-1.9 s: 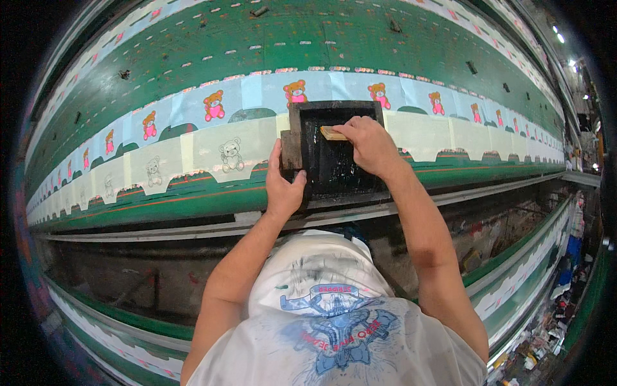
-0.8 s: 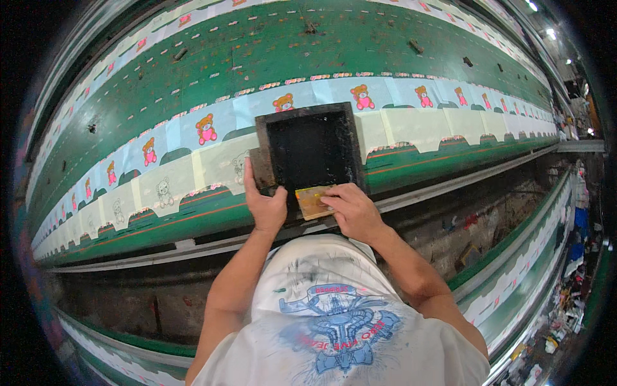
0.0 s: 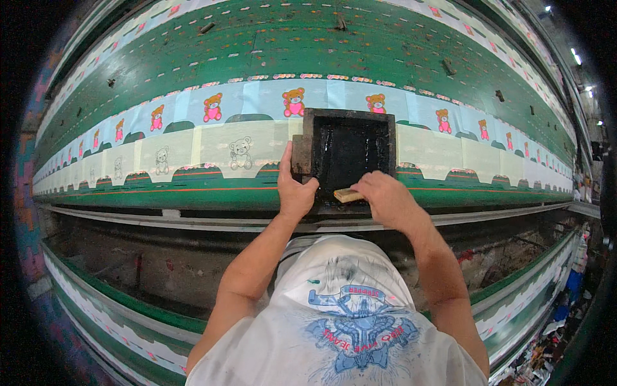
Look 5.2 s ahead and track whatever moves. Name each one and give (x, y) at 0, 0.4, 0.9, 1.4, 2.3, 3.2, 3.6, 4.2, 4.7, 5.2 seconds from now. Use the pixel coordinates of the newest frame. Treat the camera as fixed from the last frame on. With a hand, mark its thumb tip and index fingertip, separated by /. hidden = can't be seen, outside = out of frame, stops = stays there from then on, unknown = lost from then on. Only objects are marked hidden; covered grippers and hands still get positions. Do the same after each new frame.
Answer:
black screen printing frame: (350, 159) (350, 163) (348, 161) (368, 156) (431, 164) (432, 162) (431, 164) (477, 169) stops
wooden squeegee: (352, 194) (351, 129) (344, 194) (363, 200) (435, 198) (434, 188) (432, 200) (479, 202) (483, 199) (486, 148)
left hand: (312, 179)/(289, 142) (312, 179)/(291, 143) (315, 179)/(290, 143) (330, 180)/(308, 139) (401, 179)/(385, 142) (405, 178)/(387, 146) (405, 179)/(388, 143) (457, 181)/(450, 151) stops
right hand: (367, 198)/(355, 188) (364, 137)/(352, 126) (359, 204)/(347, 190) (381, 215)/(374, 199) (446, 205)/(439, 195) (445, 195)/(436, 183) (444, 210)/(440, 197) (484, 211)/(484, 201) (490, 205)/(486, 197) (492, 154)/(486, 146)

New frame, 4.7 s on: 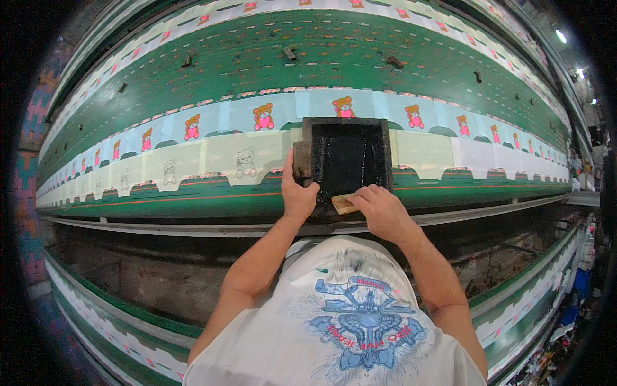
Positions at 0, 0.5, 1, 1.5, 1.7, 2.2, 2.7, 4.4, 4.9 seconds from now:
black screen printing frame: (347, 166) (349, 165) (349, 164) (367, 161) (398, 160) (427, 165) (425, 165) (472, 170) (474, 167)
wooden squeegee: (349, 203) (359, 133) (365, 201) (352, 206) (372, 205) (396, 207) (401, 183) (427, 205) (433, 201)
left hand: (313, 183)/(291, 148) (313, 181)/(294, 149) (319, 183)/(294, 151) (334, 184)/(311, 147) (366, 182)/(346, 147) (398, 182)/(383, 147) (397, 183)/(378, 148) (451, 183)/(443, 153) (454, 181)/(445, 151)
right hand: (365, 210)/(353, 199) (368, 139)/(353, 130) (365, 205)/(352, 193) (383, 213)/(377, 198) (414, 212)/(408, 198) (441, 210)/(434, 198) (444, 181)/(435, 174) (484, 208)/(484, 199) (487, 204)/(483, 195)

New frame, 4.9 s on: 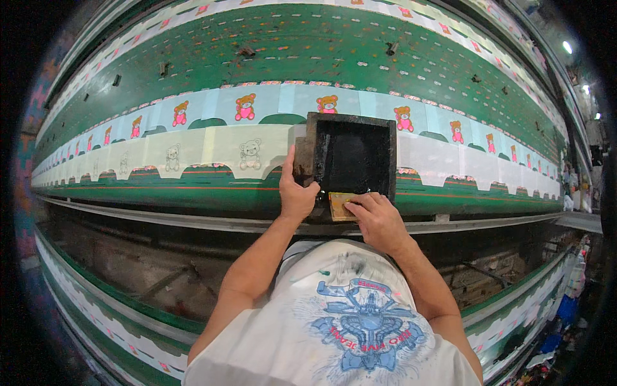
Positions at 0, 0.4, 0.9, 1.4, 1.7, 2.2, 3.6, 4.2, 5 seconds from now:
black screen printing frame: (351, 164) (351, 165) (350, 166) (363, 168) (416, 169) (430, 172) (429, 166) (447, 172) (476, 178)
wooden squeegee: (347, 207) (357, 166) (352, 181) (398, 202) (398, 202) (398, 202) (413, 189) (400, 210) (438, 208)
left hand: (313, 182)/(293, 144) (315, 182)/(294, 145) (315, 181)/(293, 147) (325, 183)/(305, 147) (381, 181)/(365, 146) (400, 183)/(384, 148) (402, 188)/(386, 154) (419, 190)/(409, 154) (455, 190)/(449, 159)
right hand: (359, 219)/(350, 205) (371, 168)/(359, 159) (364, 187)/(348, 173) (420, 252)/(415, 233) (541, 354)/(551, 357) (561, 321)/(570, 321) (445, 196)/(436, 183) (455, 218)/(456, 208) (489, 214)/(485, 206)

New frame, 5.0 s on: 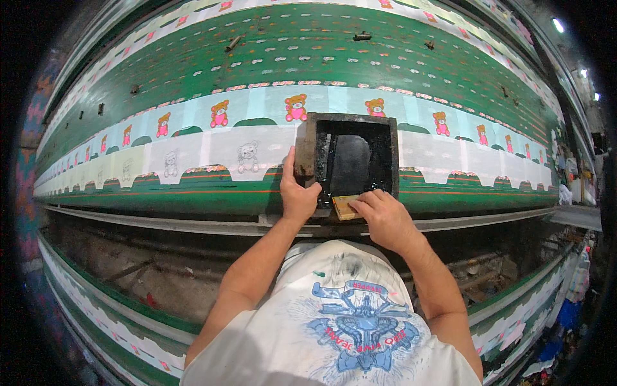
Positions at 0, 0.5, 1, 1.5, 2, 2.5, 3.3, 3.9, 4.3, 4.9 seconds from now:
black screen printing frame: (351, 164) (352, 165) (350, 165) (377, 162) (428, 169) (430, 168) (428, 170) (429, 167) (465, 168) (479, 173)
wooden squeegee: (350, 207) (359, 131) (350, 205) (356, 206) (398, 207) (403, 203) (407, 147) (393, 207) (420, 202) (438, 203)
left hand: (313, 183)/(291, 145) (315, 181)/(295, 148) (316, 182)/(294, 148) (340, 185)/(318, 146) (398, 184)/(381, 149) (400, 183)/(383, 149) (400, 183)/(384, 151) (401, 183)/(383, 148) (441, 183)/(430, 150) (461, 184)/(451, 153)
right hand: (367, 215)/(355, 203) (372, 138)/(358, 129) (363, 210)/(349, 196) (389, 217)/(385, 203) (440, 219)/(440, 207) (446, 208)/(440, 200) (445, 156)/(434, 144) (441, 213)/(437, 201) (473, 213)/(475, 202) (491, 213)/(489, 204)

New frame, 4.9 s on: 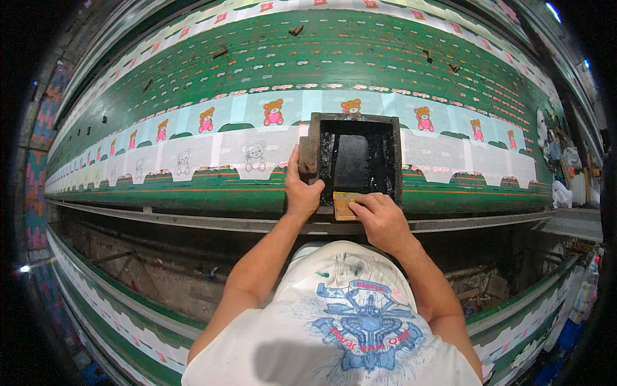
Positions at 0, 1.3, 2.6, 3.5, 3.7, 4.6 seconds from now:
black screen printing frame: (354, 163) (355, 163) (433, 164) (436, 167) (435, 169) (490, 174)
wooden squeegee: (352, 207) (349, 205) (441, 197) (439, 205) (436, 206) (495, 206)
left hand: (319, 180)/(297, 143) (319, 182)/(297, 146) (404, 181)/(384, 148) (410, 184)/(389, 151) (407, 185)/(387, 149) (471, 188)/(460, 155)
right hand: (363, 218)/(353, 204) (364, 216)/(355, 201) (456, 198)/(447, 190) (450, 214)/(440, 200) (446, 219)/(443, 203) (498, 216)/(497, 205)

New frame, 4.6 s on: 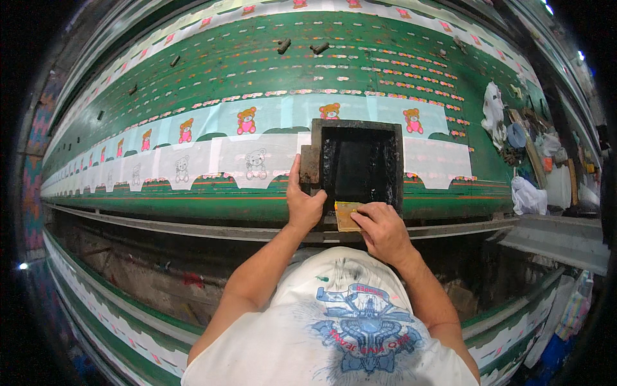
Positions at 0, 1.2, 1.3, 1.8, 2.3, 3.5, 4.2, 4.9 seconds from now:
black screen printing frame: (357, 172) (355, 172) (355, 172) (388, 170) (433, 175) (426, 176) (465, 171) (482, 339)
wooden squeegee: (354, 216) (353, 198) (352, 207) (387, 214) (438, 214) (436, 202) (440, 215) (440, 215)
left hand: (321, 191)/(299, 152) (324, 191)/(301, 159) (323, 191)/(299, 157) (353, 193)/(332, 152) (404, 193)/(385, 156) (398, 190)/(378, 156) (431, 182)/(425, 127) (490, 315)/(517, 301)
right hand: (363, 229)/(355, 215) (369, 207)/(354, 194) (368, 218)/(352, 204) (399, 228)/(395, 212) (446, 224)/(440, 211) (442, 210)/(435, 200) (481, 258)/(489, 247) (447, 370)/(457, 355)

